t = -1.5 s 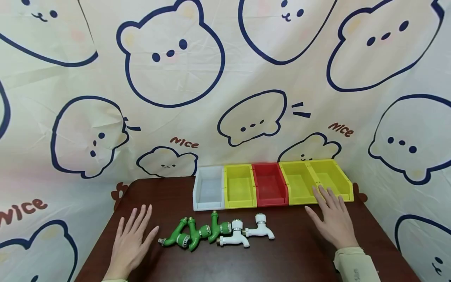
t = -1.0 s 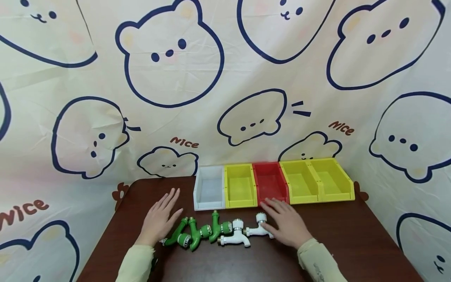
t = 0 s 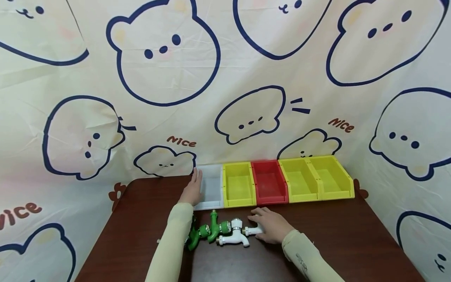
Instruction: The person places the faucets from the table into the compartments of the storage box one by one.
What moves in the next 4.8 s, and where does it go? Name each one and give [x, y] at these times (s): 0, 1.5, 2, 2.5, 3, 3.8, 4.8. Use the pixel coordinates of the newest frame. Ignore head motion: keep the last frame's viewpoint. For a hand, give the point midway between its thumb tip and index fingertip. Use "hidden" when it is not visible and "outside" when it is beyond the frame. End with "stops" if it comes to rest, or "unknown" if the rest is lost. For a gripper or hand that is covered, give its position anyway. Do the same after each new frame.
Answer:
white plastic faucet: [256, 230] [257, 228] [262, 219] [271, 205] [283, 194] [306, 181] [323, 168]
right hand: [247, 227] [252, 228] [256, 219] [266, 206] [278, 194] [301, 181] [319, 168]

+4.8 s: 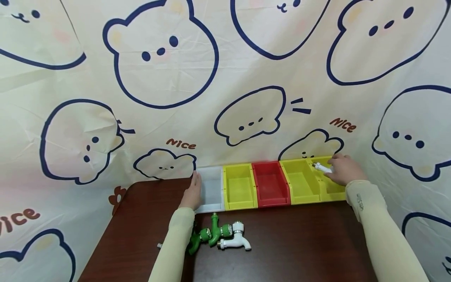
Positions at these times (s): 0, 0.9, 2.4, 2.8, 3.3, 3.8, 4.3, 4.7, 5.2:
white plastic faucet: [325, 169] [328, 163] [323, 172] [324, 174] [324, 178] [325, 181] [326, 183] [326, 183] hidden
right hand: [321, 169] [324, 167] [322, 175] [322, 177] [323, 179] stops

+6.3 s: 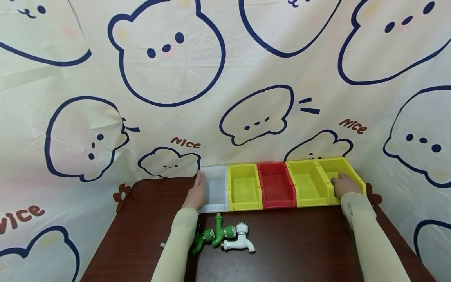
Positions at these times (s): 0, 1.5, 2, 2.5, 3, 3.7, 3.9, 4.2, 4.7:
white plastic faucet: [240, 240] [240, 240] [240, 240] [240, 240] [240, 240] [238, 242] [239, 242] [244, 240] [250, 229]
right hand: [330, 183] [325, 166] [284, 173] [244, 207] [231, 237] [233, 239] [235, 239] [240, 237] [246, 225]

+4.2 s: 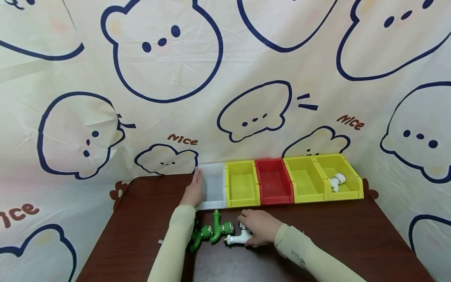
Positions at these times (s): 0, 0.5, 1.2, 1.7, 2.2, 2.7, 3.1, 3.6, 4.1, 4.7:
white plastic faucet: [242, 237] [248, 225] [271, 195] [285, 182] [298, 174] [303, 172] [303, 172] [301, 173] [299, 176] [297, 180]
right hand: [238, 234] [244, 222] [267, 193] [281, 180] [294, 171] [299, 170] [299, 171] [300, 172] [299, 175] [296, 178]

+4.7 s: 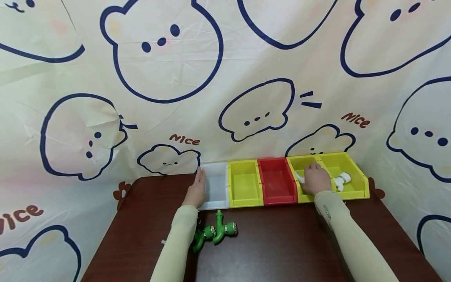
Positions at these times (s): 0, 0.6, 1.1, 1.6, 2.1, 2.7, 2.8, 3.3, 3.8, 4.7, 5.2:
right hand: [300, 178] [300, 179] [299, 180] [297, 181] [296, 181] [296, 182] [296, 182] [296, 182] [300, 161] [237, 189] [217, 224]

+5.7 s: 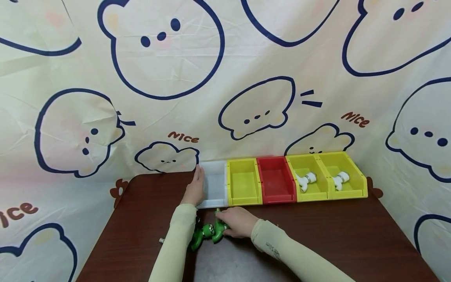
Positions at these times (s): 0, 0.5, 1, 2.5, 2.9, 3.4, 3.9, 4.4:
green faucet: [220, 227] [227, 227] [229, 219] [275, 173] [274, 179] [273, 180] [272, 182] [272, 184]
right hand: [217, 228] [223, 225] [226, 219] [269, 173] [269, 177] [268, 180] [266, 184] [264, 185]

